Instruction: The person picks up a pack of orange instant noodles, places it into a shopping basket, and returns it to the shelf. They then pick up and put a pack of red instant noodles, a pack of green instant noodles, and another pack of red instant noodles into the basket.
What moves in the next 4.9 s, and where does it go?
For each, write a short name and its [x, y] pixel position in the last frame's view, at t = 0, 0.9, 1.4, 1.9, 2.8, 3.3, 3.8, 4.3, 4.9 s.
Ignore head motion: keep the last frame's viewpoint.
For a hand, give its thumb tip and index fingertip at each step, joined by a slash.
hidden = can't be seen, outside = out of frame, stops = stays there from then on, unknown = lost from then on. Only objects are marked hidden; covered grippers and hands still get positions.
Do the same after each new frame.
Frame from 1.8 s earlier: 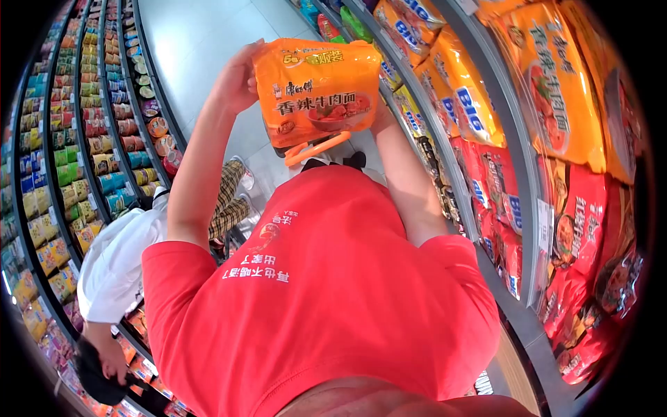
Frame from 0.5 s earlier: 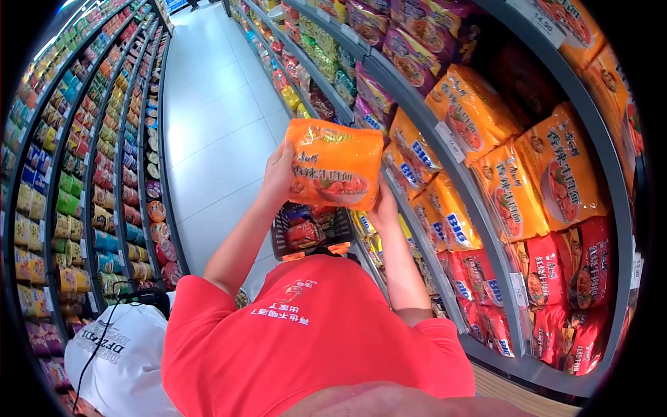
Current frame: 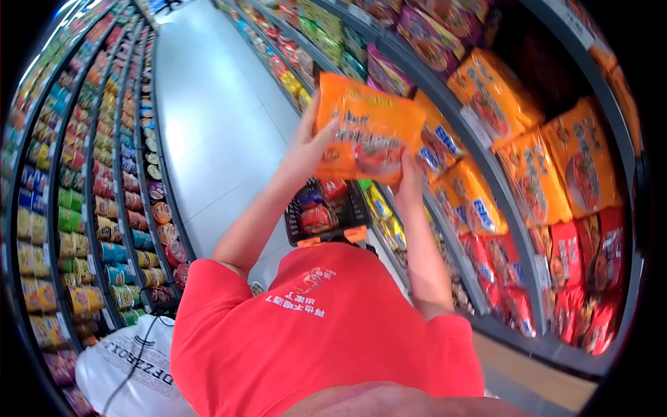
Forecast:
orange instant noodle multipack: [367, 131] [375, 125] [400, 100] [519, 71] [529, 64] [538, 67] [538, 67] [530, 75] [530, 75]
black shopping basket with orange handle: [325, 208] [325, 208] [325, 208] [325, 208] [325, 208] [325, 208] [325, 208] [325, 208] [326, 190]
left hand: [332, 122]/[323, 99] [335, 117]/[345, 118] [365, 120]/[368, 104] [483, 80]/[485, 49] [489, 55]/[478, 31] [497, 42]/[492, 29] [495, 46]/[491, 36] [480, 49]/[477, 38] [334, 234]/[333, 230]
right hand: [408, 150]/[395, 143] [414, 146]/[418, 142] [444, 142]/[451, 129] [546, 125]/[544, 114] [550, 111]/[555, 109] [533, 115]/[555, 115] [525, 110]/[546, 111] [516, 116]/[534, 109] [380, 240]/[384, 231]

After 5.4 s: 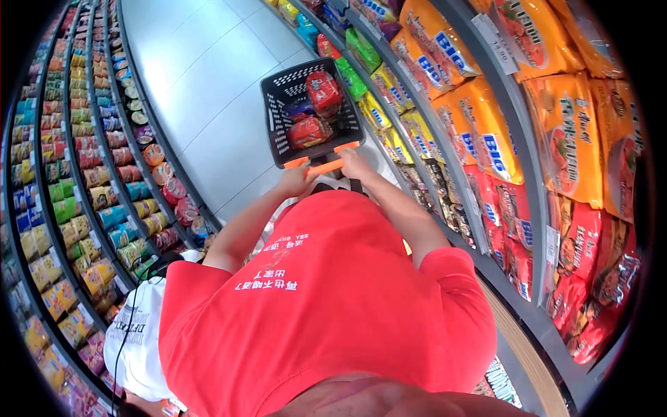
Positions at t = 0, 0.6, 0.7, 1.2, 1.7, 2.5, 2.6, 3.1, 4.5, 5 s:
black shopping basket with orange handle: [311, 113] [304, 107] [301, 102] [267, 71] [244, 56] [227, 31] [226, 26] [217, 11] [184, 15] [185, 15]
red instant noodle multipack: [323, 92] [312, 87] [308, 82] [274, 54] [250, 41] [231, 18] [230, 14] outside [188, 8] [189, 7]
left hand: [317, 175]/[307, 172] [320, 163]/[310, 156] [316, 157]/[306, 150] [288, 115]/[280, 112] [272, 93]/[267, 94] [247, 66]/[242, 62] [243, 62]/[237, 58] [225, 43]/[222, 42] [201, 34]/[204, 41] [202, 35]/[205, 42]
right hand: [345, 164]/[340, 155] [344, 140]/[340, 138] [340, 134]/[337, 132] [312, 94]/[308, 92] [293, 81]/[286, 75] [269, 49]/[264, 47] [264, 45]/[259, 43] [245, 27]/[242, 26] [217, 28]/[219, 23] [216, 28]/[218, 23]

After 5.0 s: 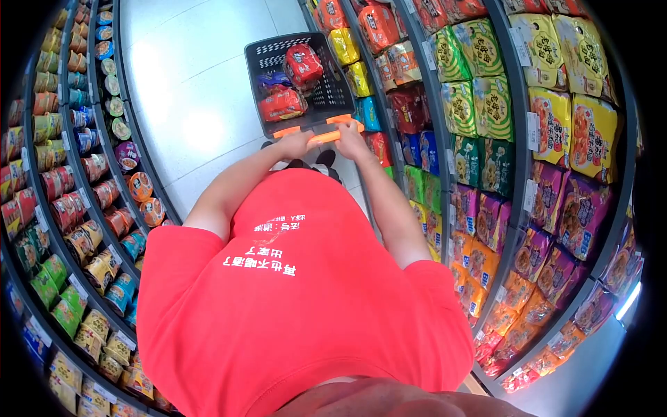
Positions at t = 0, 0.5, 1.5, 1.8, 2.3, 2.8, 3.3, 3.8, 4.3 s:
black shopping basket with orange handle: [299, 82] [299, 84] [299, 85] [299, 85] [300, 84] [300, 82] [305, 59] [312, 19] outside
red instant noodle multipack: [302, 65] [302, 66] [304, 66] [304, 66] [305, 66] [305, 64] [316, 42] [327, 7] outside
left hand: [321, 143]/[310, 142] [320, 144]/[311, 142] [320, 144]/[312, 142] [320, 143]/[311, 142] [320, 143]/[311, 141] [321, 141]/[313, 141] [315, 112]/[307, 112] [296, 60]/[291, 58] [286, 29]/[278, 30]
right hand: [338, 141]/[338, 128] [338, 142]/[338, 128] [337, 143]/[338, 128] [338, 143]/[339, 127] [338, 143]/[339, 127] [338, 140]/[338, 126] [334, 110]/[333, 100] [319, 61]/[318, 53] [306, 29]/[309, 24]

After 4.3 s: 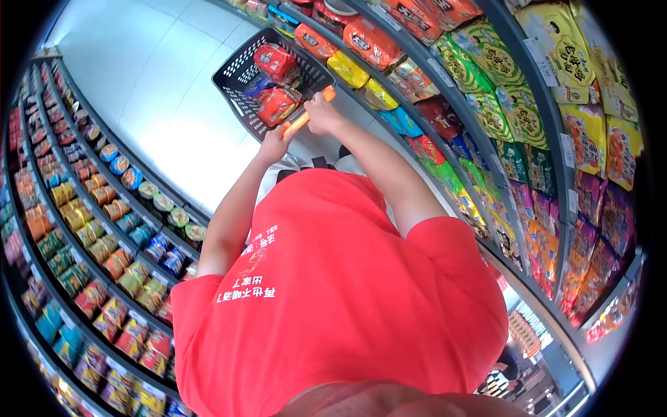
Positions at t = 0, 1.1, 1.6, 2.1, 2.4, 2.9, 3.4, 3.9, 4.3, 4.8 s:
black shopping basket with orange handle: [273, 83] [249, 82] [247, 81] [246, 82] [246, 82] [246, 80] [244, 76] [230, 60] [247, 87] [237, 84]
red instant noodle multipack: [276, 62] [261, 61] [259, 60] [257, 61] [257, 61] [258, 60] [257, 61] [253, 55] [257, 63] [248, 63]
left hand: [294, 132]/[287, 131] [268, 138]/[261, 142] [266, 137]/[261, 140] [266, 137]/[261, 141] [266, 137]/[260, 141] [222, 100]/[229, 92] [71, 257]/[63, 251] [87, 215]/[81, 189] [124, 242]/[116, 239] [253, 142]/[255, 133]
right hand: [312, 120]/[310, 109] [285, 134]/[287, 120] [283, 133]/[285, 118] [283, 134]/[285, 118] [282, 133]/[286, 119] [283, 133]/[286, 120] [284, 132]/[287, 118] [281, 131]/[287, 119] [283, 122]/[290, 115] [282, 132]/[285, 117]

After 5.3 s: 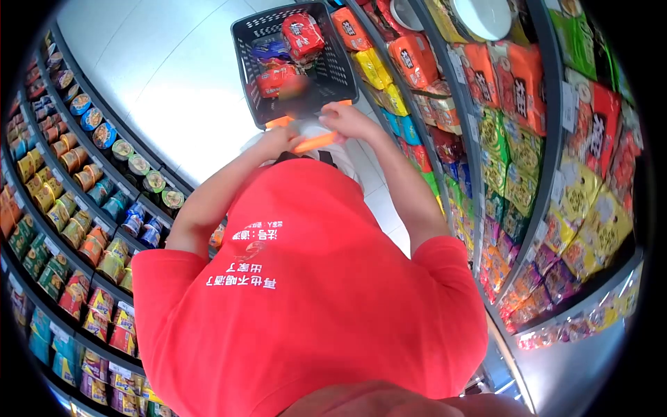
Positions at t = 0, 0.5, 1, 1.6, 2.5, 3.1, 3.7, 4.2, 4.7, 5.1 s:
black shopping basket with orange handle: [295, 63] [290, 60] [288, 60] [283, 52] stops
red instant noodle multipack: [302, 36] [302, 31] [301, 34] [297, 42] [300, 92] [285, 106] [280, 104] [286, 94] [286, 96] [266, 99]
left hand: [302, 140]/[294, 142] [290, 107]/[289, 110] [281, 96]/[281, 98] [250, 58]/[257, 64] [248, 69]/[273, 84] [236, 89]/[260, 101] [234, 89]/[257, 99] [228, 84]/[240, 80] [247, 104]/[230, 71] [227, 74]/[251, 80]
right hand: [322, 119]/[325, 113] [306, 65]/[311, 70] [303, 49]/[303, 57] [319, 66]/[316, 73] [361, 88]/[345, 86] [348, 89]/[335, 87] [343, 94]/[327, 97] [347, 97]/[332, 96] [347, 104]/[334, 105] [323, 102]/[312, 109]

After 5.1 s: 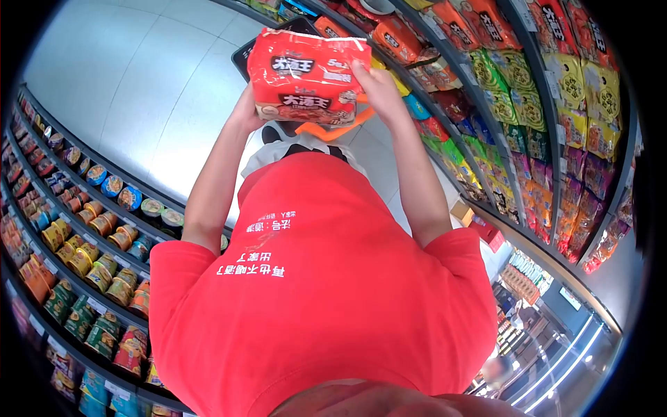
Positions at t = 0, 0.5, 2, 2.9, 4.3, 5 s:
black shopping basket with orange handle: [281, 63] [281, 63] [281, 63] [281, 63] [281, 63] [297, 73]
red instant noodle multipack: [307, 78] [303, 80] [399, 44] [407, 41] stops
left hand: [263, 72]/[283, 76] [268, 77]/[289, 81] [379, 18]/[377, 19] [392, 24]/[386, 28] [359, 87]/[354, 90] [343, 135]/[332, 132]
right hand: [356, 63]/[347, 77] [343, 57]/[339, 75] [432, 54]/[423, 54] [427, 48]/[427, 48] [424, 51]/[412, 51] [386, 118]/[383, 122]

